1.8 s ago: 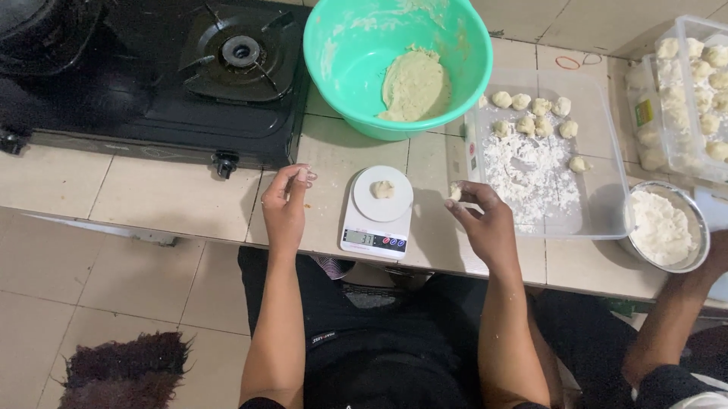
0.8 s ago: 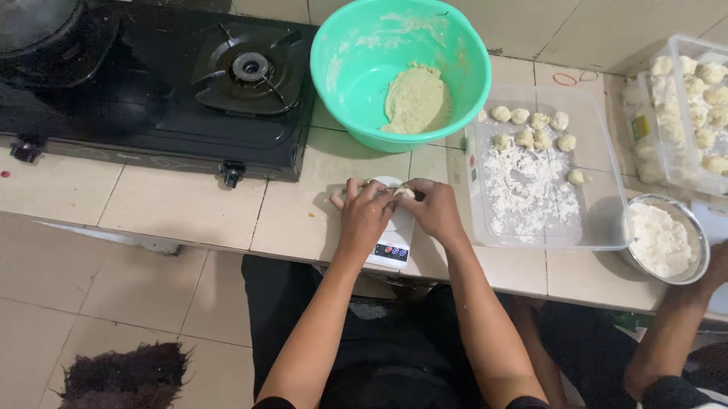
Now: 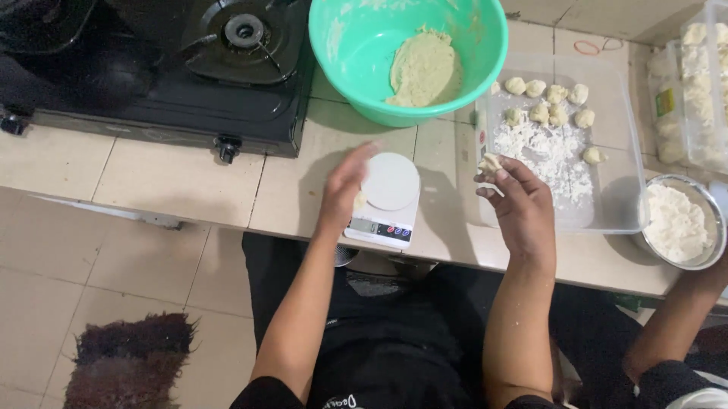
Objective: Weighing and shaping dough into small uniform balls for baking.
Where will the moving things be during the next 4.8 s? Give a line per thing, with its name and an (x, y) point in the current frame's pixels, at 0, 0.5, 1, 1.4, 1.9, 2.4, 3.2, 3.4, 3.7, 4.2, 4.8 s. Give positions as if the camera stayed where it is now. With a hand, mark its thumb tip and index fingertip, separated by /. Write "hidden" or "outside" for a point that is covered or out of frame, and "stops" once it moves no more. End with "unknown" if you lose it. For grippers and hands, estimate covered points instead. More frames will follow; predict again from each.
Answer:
small dough ball: (359, 200) (350, 196) (394, 172) stops
lump of dough: (489, 166) (472, 179) (478, 183) (500, 165) (477, 188) (472, 176) (463, 155) (470, 161) (479, 169) (515, 165) (458, 170)
left hand: (367, 165)/(373, 140) (353, 193)/(359, 184) (396, 167)/(399, 161) (281, 144)/(288, 125) (321, 153)/(323, 146) (387, 183)/(391, 159) (395, 179)/(397, 167) (398, 170)/(396, 165) (384, 150)/(382, 128) (275, 142)/(281, 134) (388, 193)/(396, 160)
right hand: (500, 175)/(494, 162) (484, 180)/(473, 172) (489, 186)/(479, 177) (515, 181)/(505, 164) (472, 176)/(475, 179) (413, 166)/(410, 156) (464, 154)/(461, 149) (473, 162)/(470, 156) (483, 170)/(480, 164) (542, 167)/(521, 157) (403, 186)/(401, 164)

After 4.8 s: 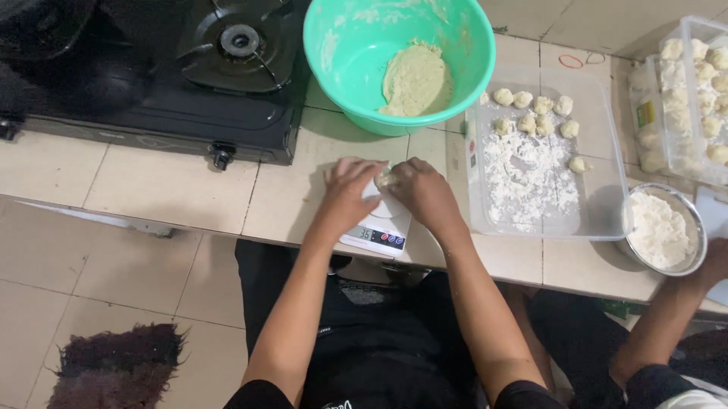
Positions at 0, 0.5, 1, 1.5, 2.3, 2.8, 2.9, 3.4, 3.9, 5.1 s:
lump of dough: (447, 178) (407, 181) (464, 177) (481, 185) (431, 187) (406, 188) (417, 184) (474, 191) (469, 172) (423, 164)
left hand: (379, 200)/(388, 168) (393, 187)/(400, 182) (394, 189)/(395, 177) (325, 154)/(330, 142) (340, 173)/(343, 161) (388, 191)/(393, 187) (386, 190)/(392, 186) (367, 175)/(365, 148) (282, 160)/(291, 145) (308, 156)/(336, 120)
right hand: (394, 194)/(392, 172) (406, 181)/(405, 178) (466, 180)/(464, 175) (487, 184)/(481, 177) (437, 193)/(435, 183) (400, 189)/(403, 182) (412, 187)/(412, 182) (489, 195)/(474, 185) (476, 196)/(479, 177) (347, 247)/(344, 200)

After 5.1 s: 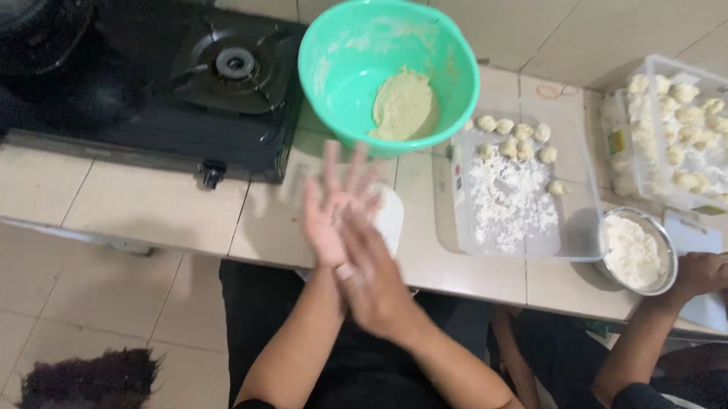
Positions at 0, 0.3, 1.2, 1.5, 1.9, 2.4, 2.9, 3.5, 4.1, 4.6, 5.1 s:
small dough ball: (377, 202) (377, 202) (377, 202) (377, 202) (377, 202) (377, 202) (377, 202) (377, 202) (377, 202) (377, 202) (362, 202)
lump of dough: (416, 187) (400, 184) hidden hidden hidden hidden hidden hidden hidden hidden hidden
left hand: (305, 178)/(333, 143) (284, 151)/(308, 126) (318, 181)/(325, 182) (349, 174)/(358, 179) (388, 128)/(400, 128) (372, 32)/(370, 44) (368, 87)/(367, 85) (373, 80)/(371, 85) (380, 91)/(384, 92) (370, 118)/(371, 111) (356, 159)/(361, 150)
right hand: (343, 268)/(340, 221) (384, 189)/(408, 169) (490, 199)/(486, 201) (501, 180)/(507, 177) (515, 164)/(519, 162) (406, 37)/(392, 45) (393, 96)/(391, 95) (391, 108)/(397, 112) (396, 98)/(398, 101) (392, 155)/(395, 148) (370, 202)/(366, 183)

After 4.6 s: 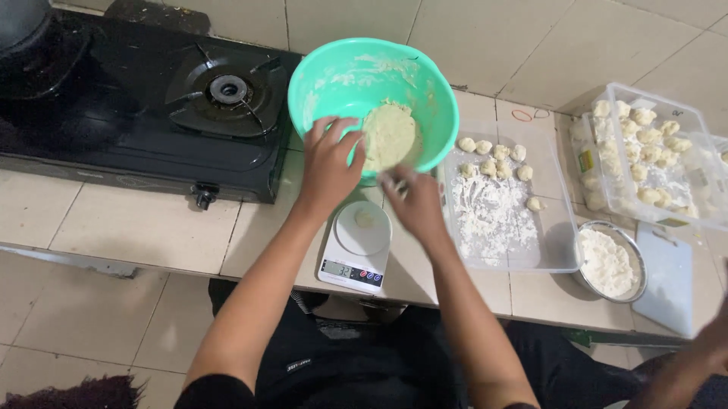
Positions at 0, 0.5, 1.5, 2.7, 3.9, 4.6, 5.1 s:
small dough ball: (364, 217) (353, 221) (378, 247) (513, 200) stops
left hand: (360, 143)/(361, 136) (348, 182)/(353, 173) (345, 222)/(380, 198) (335, 233)/(342, 233) (330, 232)/(324, 224) (325, 235)/(323, 228) (330, 235)/(325, 222)
right hand: (382, 177)/(384, 170) (361, 222)/(357, 204) (383, 236)/(380, 182) (519, 192)/(520, 190) (411, 242)/(407, 236) (374, 289)/(371, 285) (386, 282)/(376, 275)

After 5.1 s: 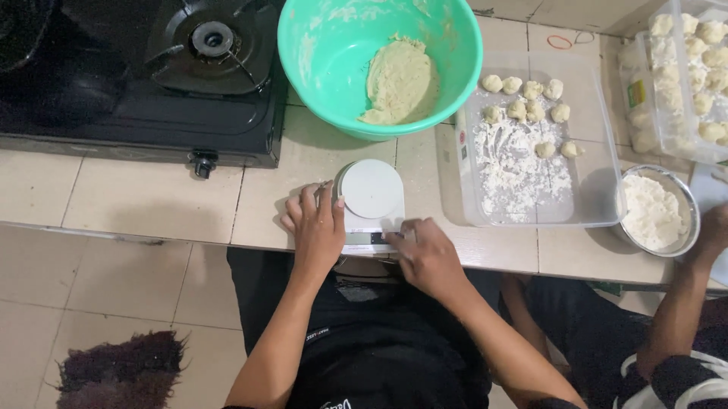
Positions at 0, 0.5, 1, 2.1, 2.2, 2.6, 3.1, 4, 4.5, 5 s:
small dough ball: (545, 149) (545, 149) (545, 149) (545, 149) (545, 149) (559, 142) (409, 187) (375, 193) stops
left hand: (339, 200)/(332, 186) (330, 200)/(332, 187) (331, 207)/(332, 194) (317, 193)/(321, 182) stops
right hand: (401, 246)/(391, 240) (403, 246)/(389, 240) (408, 234)/(407, 217) (563, 165)/(570, 147) (561, 169)/(568, 148) (556, 138)/(556, 128) (404, 195)/(399, 180) (466, 161)/(472, 172) (462, 181)/(471, 180) (424, 69)/(437, 91)

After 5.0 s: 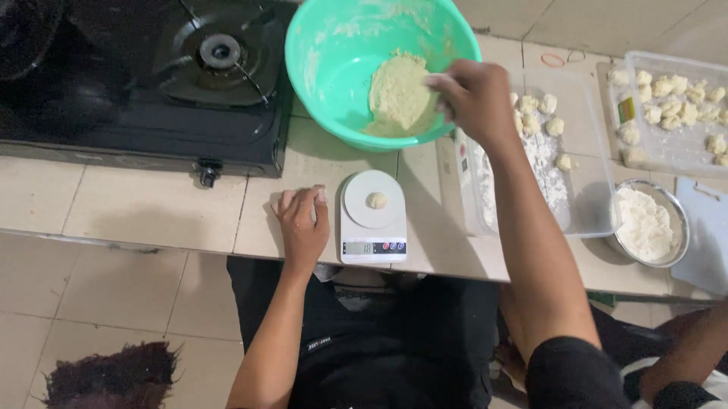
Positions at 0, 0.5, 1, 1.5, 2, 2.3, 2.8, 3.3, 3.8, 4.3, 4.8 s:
small pinch of dough: hidden hidden (401, 77) (479, 79) (381, 182) (382, 185) (377, 184) (379, 182) (380, 180) (379, 179) (382, 186)
left hand: (319, 196)/(326, 192) (316, 195)/(322, 191) (410, 109)/(396, 54) (371, 82)/(365, 92) (379, 82)/(363, 93) (357, 81)/(359, 95) (350, 88)/(355, 98) (361, 88)/(362, 95) (361, 92)/(363, 100) stops
right hand: (427, 80)/(440, 102) (383, 118)/(381, 110) (401, 76)/(397, 79) (483, 66)/(478, 77) (397, 185)/(382, 178) (389, 192)/(382, 186) (376, 187)/(377, 185) (379, 187)/(371, 162) (384, 180)/(377, 170) (384, 175)/(375, 178) (390, 177)/(385, 167)

